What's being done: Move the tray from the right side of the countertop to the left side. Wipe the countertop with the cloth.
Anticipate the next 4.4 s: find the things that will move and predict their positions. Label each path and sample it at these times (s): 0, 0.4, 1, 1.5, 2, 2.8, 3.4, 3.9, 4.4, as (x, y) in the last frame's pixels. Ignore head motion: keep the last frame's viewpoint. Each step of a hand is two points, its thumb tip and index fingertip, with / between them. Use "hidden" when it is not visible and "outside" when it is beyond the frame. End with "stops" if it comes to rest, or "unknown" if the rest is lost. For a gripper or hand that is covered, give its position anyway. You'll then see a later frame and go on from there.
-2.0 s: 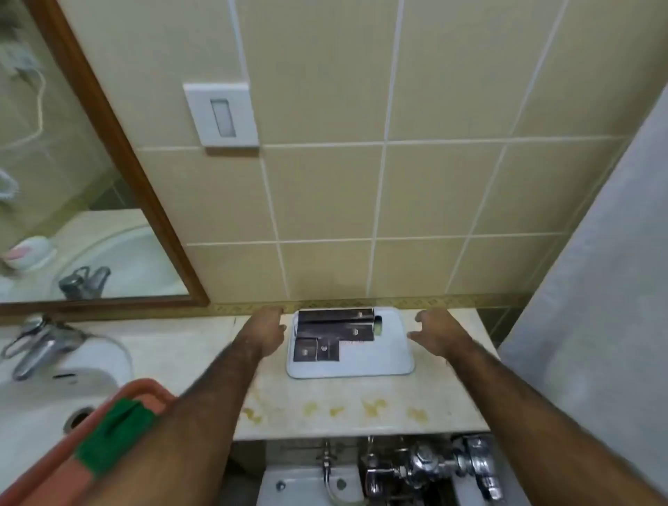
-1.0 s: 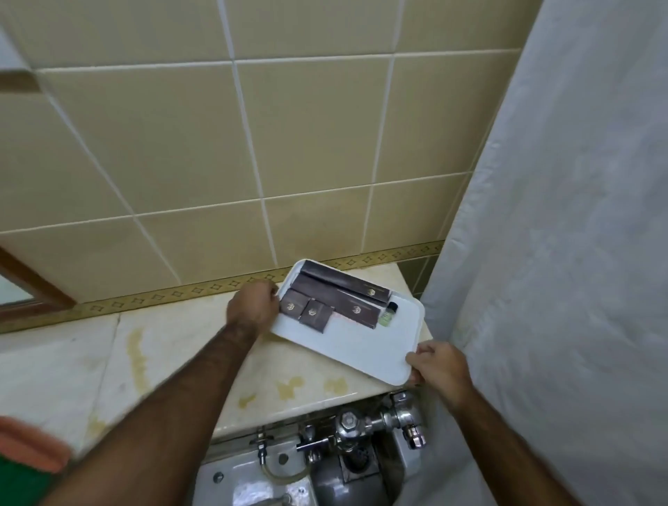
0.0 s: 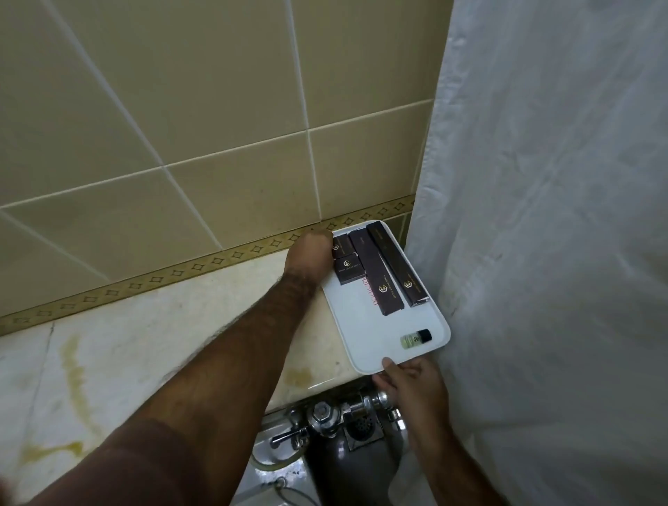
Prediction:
white tray with toiletries: (383, 296) (369, 290) stops
green cloth: outside outside outside outside outside (27, 430) (38, 427) (40, 429) (168, 404)
left hand: (321, 247)/(325, 245) (275, 259)/(264, 232) outside outside outside (63, 402)/(43, 389) (79, 400)/(53, 385) (81, 404)/(60, 382) (121, 362)/(134, 343)
right hand: (387, 368)/(395, 369) (337, 294)/(357, 267) outside outside outside (163, 345)/(165, 309) (167, 336)/(167, 309) (169, 338)/(167, 310) (172, 342)/(177, 327)

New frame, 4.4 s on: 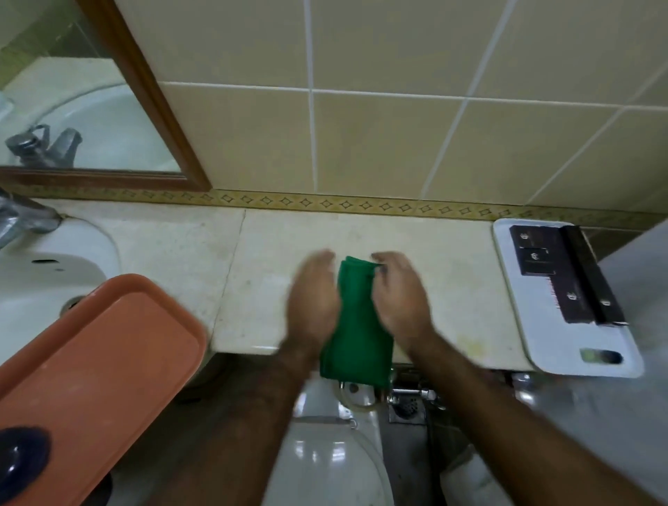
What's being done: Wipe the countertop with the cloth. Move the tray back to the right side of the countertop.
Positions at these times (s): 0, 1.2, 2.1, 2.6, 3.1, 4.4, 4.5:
white tray with toiletries: (564, 296) (564, 296) (564, 296) (564, 296) (564, 296) (581, 303) (573, 301)
green cloth: (358, 321) (433, 308) (346, 303) (350, 301) (214, 256) (207, 260) (207, 260)
left hand: (331, 268)/(330, 255) (301, 258)/(287, 238) (285, 249)/(281, 234) (337, 271)/(316, 265) (180, 228)/(166, 229) (509, 240)/(490, 221) (511, 237)/(494, 224)
right hand: (377, 268)/(375, 256) (393, 283)/(415, 258) (305, 313)/(305, 275) (383, 323)/(392, 322) (233, 260)/(242, 255) (559, 359)/(555, 399) (548, 361)/(545, 385)

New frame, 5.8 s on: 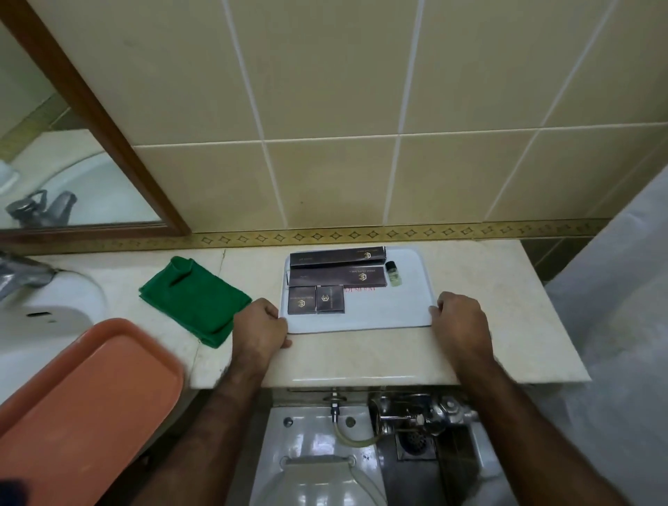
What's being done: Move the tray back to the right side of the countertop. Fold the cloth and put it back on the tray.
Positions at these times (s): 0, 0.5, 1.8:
green cloth: (195, 299) (195, 299) (112, 342)
left hand: (276, 324)/(278, 322) (252, 280)/(247, 288) (23, 324)/(23, 322)
right hand: (437, 306)/(444, 312) (383, 288)/(399, 274) (82, 361)/(78, 362)

